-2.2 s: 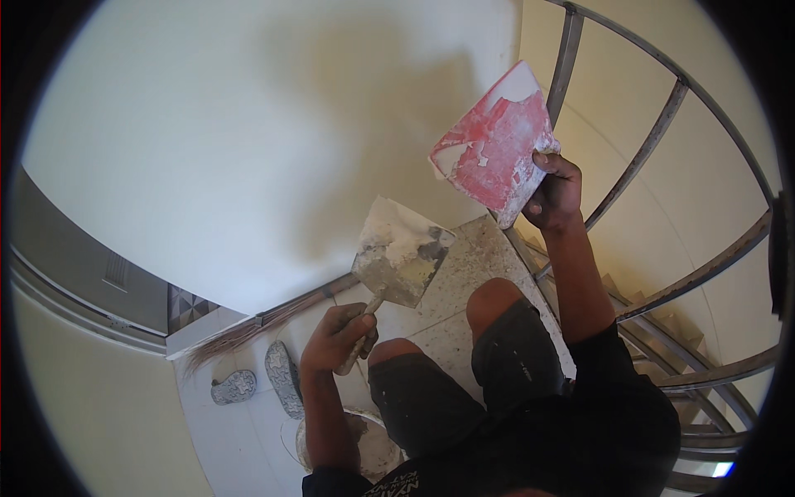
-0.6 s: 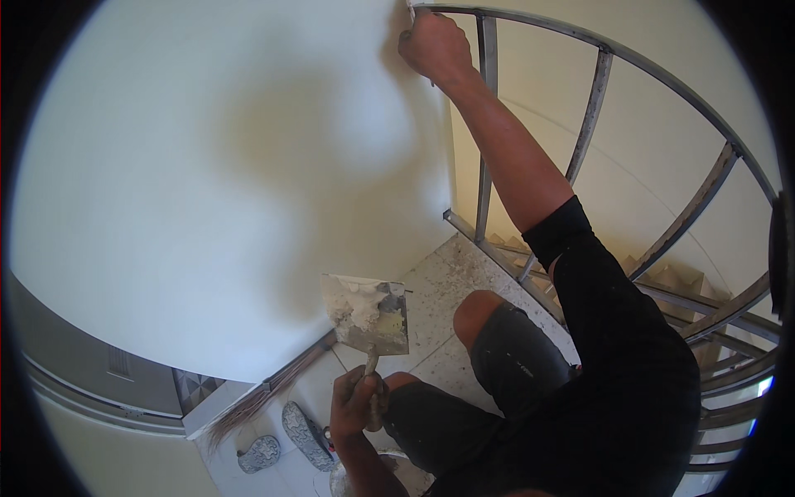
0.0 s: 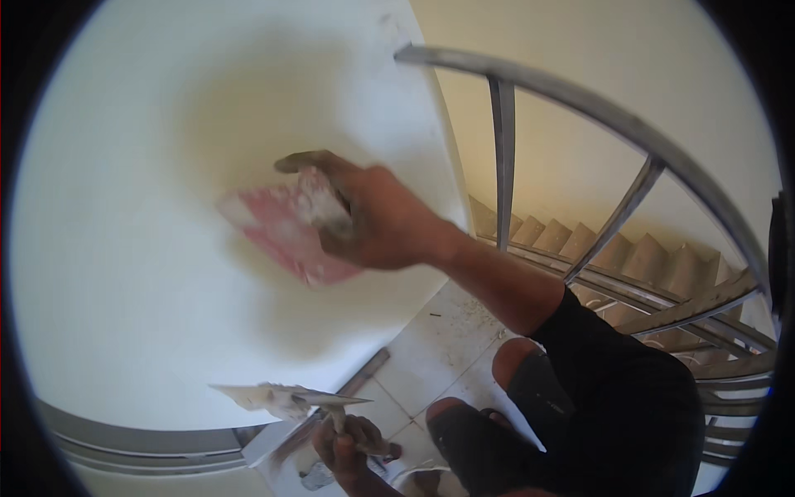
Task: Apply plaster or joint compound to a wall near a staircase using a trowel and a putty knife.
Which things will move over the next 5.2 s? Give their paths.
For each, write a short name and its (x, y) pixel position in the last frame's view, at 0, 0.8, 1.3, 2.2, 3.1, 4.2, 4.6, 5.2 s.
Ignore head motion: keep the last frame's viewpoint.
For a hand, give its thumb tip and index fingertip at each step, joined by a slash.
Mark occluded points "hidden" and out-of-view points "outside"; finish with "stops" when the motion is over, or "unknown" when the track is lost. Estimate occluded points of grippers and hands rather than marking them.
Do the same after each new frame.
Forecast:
red plastic putty scraper: (293, 227) hidden (594, 14) (465, 87) (465, 65) (471, 70) (445, 63) (489, 48)

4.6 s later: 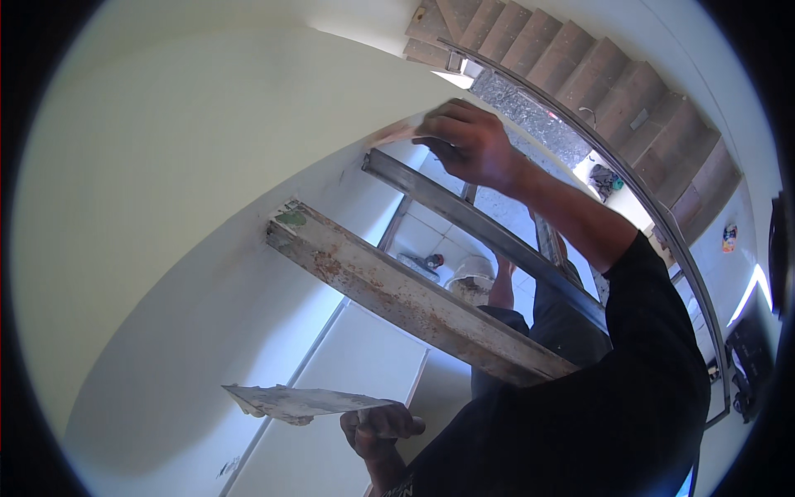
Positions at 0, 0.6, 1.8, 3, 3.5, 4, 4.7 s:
metal trowel with wooden handle: (308, 401) (315, 401) (310, 400) (307, 403) (332, 378) (369, 316) (376, 273)
red plastic putty scraper: (400, 134) (442, 134) (449, 140) (404, 156) (560, 40) (451, 475) (416, 256)
left hand: (361, 430)/(382, 431) (353, 431)/(378, 429) (358, 431)/(380, 433) (356, 434)/(380, 435) (364, 418)/(385, 416) (404, 360)/(413, 355) (430, 278)/(418, 281)
right hand: (426, 141)/(422, 132) (434, 220)/(423, 207) (475, 177)/(469, 163) (430, 163)/(427, 146) (596, 36)/(605, 25) outside (412, 241)/(408, 234)

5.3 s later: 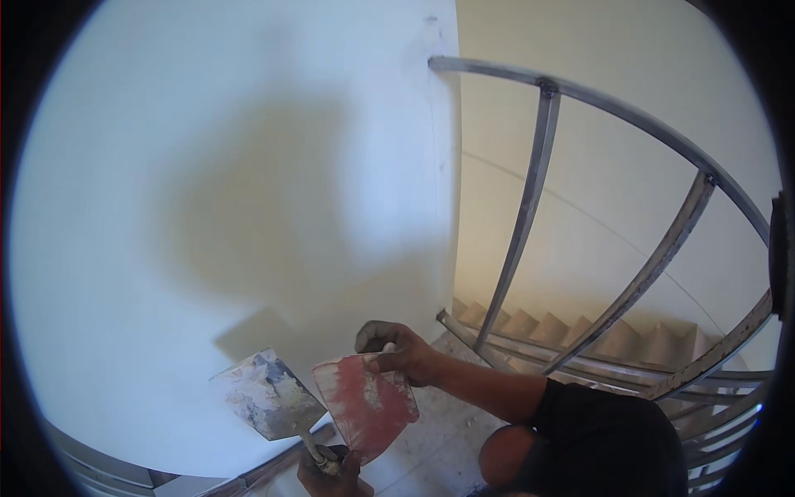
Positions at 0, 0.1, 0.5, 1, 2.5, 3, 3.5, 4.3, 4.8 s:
metal trowel with wooden handle: (272, 399) (271, 395) (299, 373) (325, 395) (306, 445) (302, 447) (305, 449) (306, 450) (313, 447)
red plastic putty scraper: (365, 401) (375, 398) (402, 348) (394, 377) (449, 306) (447, 306) (441, 303) stops
left hand: (351, 452)/(331, 454) (348, 443)/(328, 444) (335, 429)/(339, 437) (351, 445)/(349, 449) (347, 491)/(357, 496) (345, 492)/(354, 496) (348, 496)/outside (349, 495)/outside (355, 493)/outside
right hand: (376, 375)/(364, 358) (394, 373)/(375, 358) (423, 355)/(420, 344) (418, 382)/(412, 372) (461, 290)/(456, 289) (462, 305)/(465, 303) (453, 293)/(456, 292) (458, 302)/(461, 300) (456, 299)/(462, 296)

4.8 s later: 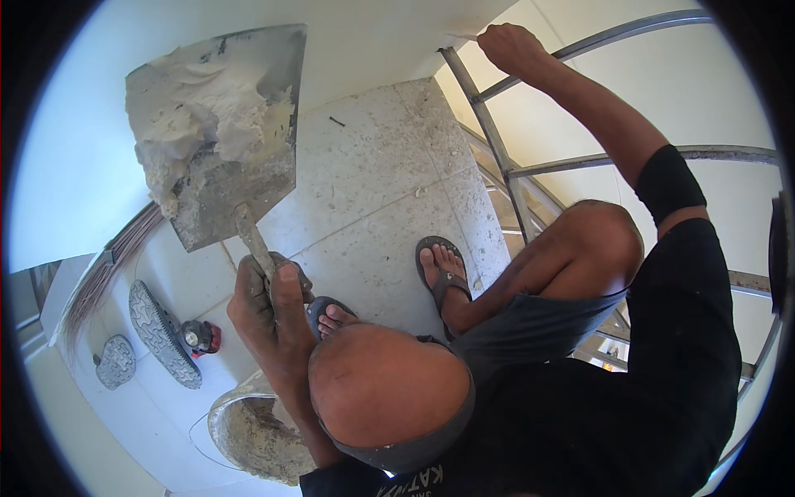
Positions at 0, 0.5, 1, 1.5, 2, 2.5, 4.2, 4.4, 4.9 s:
metal trowel with wooden handle: (219, 142) (224, 144) (221, 122) (203, 51) (224, 107) (231, 113) (258, 174) (265, 178) (221, 195)
red plastic putty scraper: (467, 37) (464, 48) (480, 16) (323, 166) (329, 200) (340, 194) (402, 174) (399, 188) (420, 133)
left hand: (279, 262)/(288, 278) (279, 265)/(287, 278) (284, 250)/(291, 264) (314, 232)/(281, 227) (312, 254)/(280, 254) (313, 218)/(286, 224) (275, 248)/(265, 263) (280, 243)/(264, 255) (255, 261)/(247, 274)
right hand: (490, 44)/(495, 47) (483, 58)/(485, 59) (512, 39)/(508, 33) (367, 189)/(364, 184) (339, 240)/(344, 234) (362, 163)/(345, 192) (441, 159)/(422, 152) (433, 162)/(409, 158) (429, 148)/(423, 138)

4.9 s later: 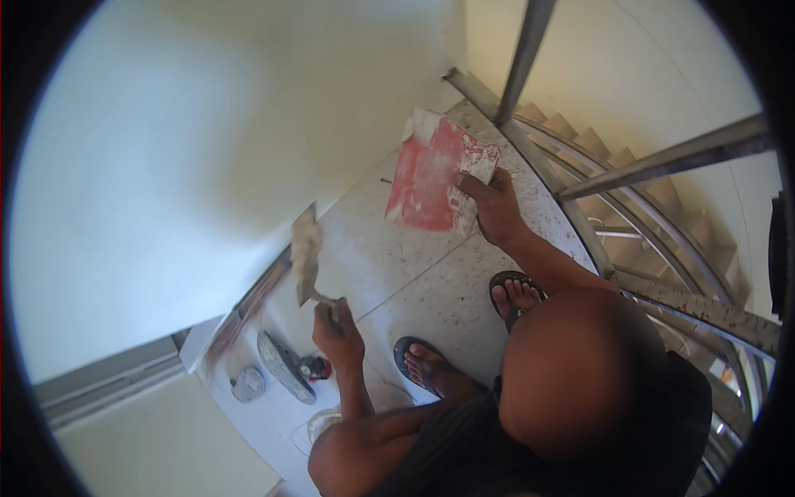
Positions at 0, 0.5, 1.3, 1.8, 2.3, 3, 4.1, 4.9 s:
metal trowel with wooden handle: (306, 258) (280, 262) (263, 256) (264, 266) (269, 259) (270, 255) (313, 246) (325, 233)
red plastic putty scraper: (439, 171) (444, 106) (426, 113) (414, 113) (435, 102) (406, 119) (441, 200) (444, 215)
left hand: (340, 303)/(335, 313) (324, 303)/(326, 313) (310, 299)/(313, 310) (311, 307)/(314, 317) (315, 303)/(319, 313) (313, 304)/(318, 316) (331, 304)/(341, 317) (372, 294)/(364, 301)
right hand: (451, 182)/(445, 175) (438, 134)/(453, 102) (420, 138)/(436, 100) (417, 135)/(433, 104) (448, 94)/(449, 94) (417, 126)/(419, 115) (465, 184)/(459, 180) (466, 209)/(461, 196)

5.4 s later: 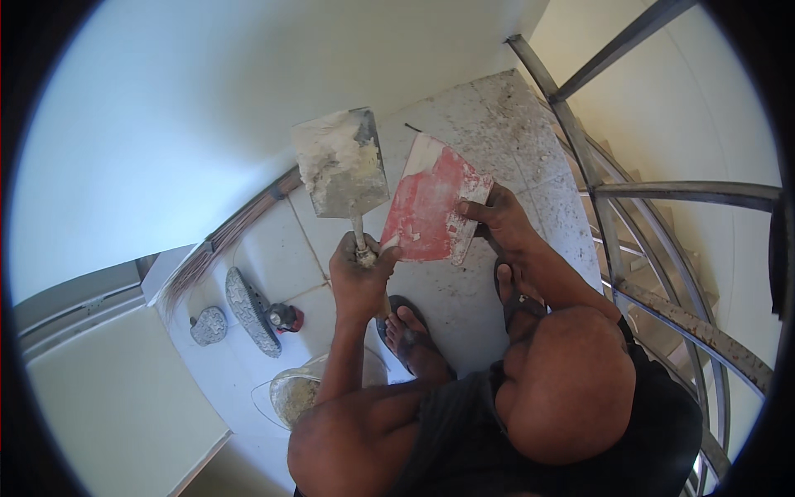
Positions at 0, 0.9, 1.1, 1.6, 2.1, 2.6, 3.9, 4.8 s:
metal trowel with wooden handle: (342, 168) (369, 179) (369, 180) (342, 182) (343, 189) (344, 192) (344, 194) (379, 185)
red plastic putty scraper: (435, 201) (433, 261) (435, 263) (419, 244) (417, 249) (416, 252) (417, 253) (427, 262)
left hand: (396, 249)/(376, 254) (391, 277)/(370, 268) (393, 278)/(372, 269) (375, 269)/(353, 265) (374, 273)/(355, 267) (375, 278)/(355, 269) (377, 275)/(358, 269) (382, 279)/(364, 268)
right hand: (463, 202)/(461, 185) (411, 172)/(383, 157) (413, 179)/(399, 171) (488, 118)/(482, 99) (481, 66)/(499, 47) (459, 64)/(501, 47) (461, 84)/(489, 55) (423, 152)/(388, 133)

